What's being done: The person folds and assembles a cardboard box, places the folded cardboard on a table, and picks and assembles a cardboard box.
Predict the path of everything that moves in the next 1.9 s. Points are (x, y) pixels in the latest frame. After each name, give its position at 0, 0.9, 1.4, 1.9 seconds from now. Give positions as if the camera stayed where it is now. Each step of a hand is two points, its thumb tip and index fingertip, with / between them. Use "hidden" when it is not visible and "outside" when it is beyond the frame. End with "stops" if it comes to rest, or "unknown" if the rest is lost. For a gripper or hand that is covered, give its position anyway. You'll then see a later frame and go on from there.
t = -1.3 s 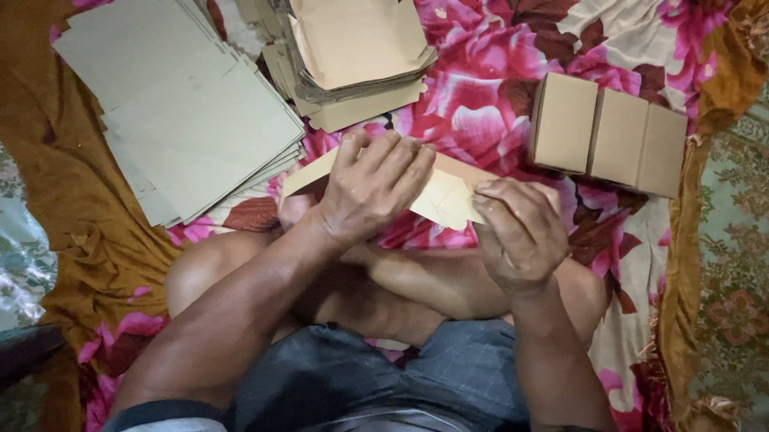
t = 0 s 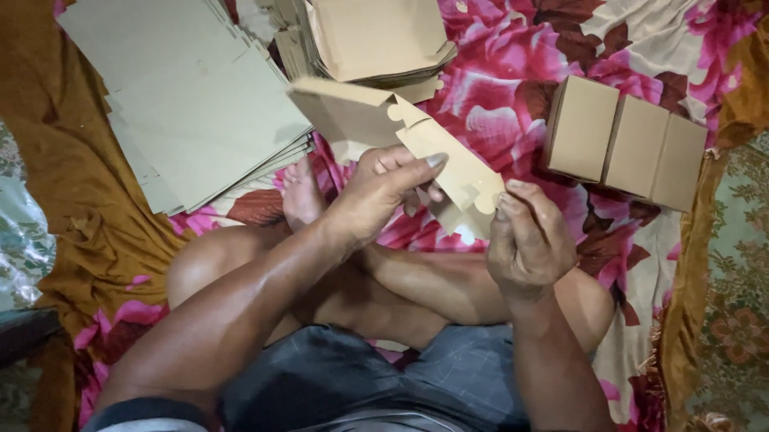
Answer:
left hand: (439, 164)/(441, 175) (429, 186)/(423, 200) (436, 184)/(433, 198) (433, 187)/(430, 202)
right hand: (504, 197)/(500, 194) (455, 219)/(460, 195) (443, 243)/(451, 202) (441, 233)/(457, 186)

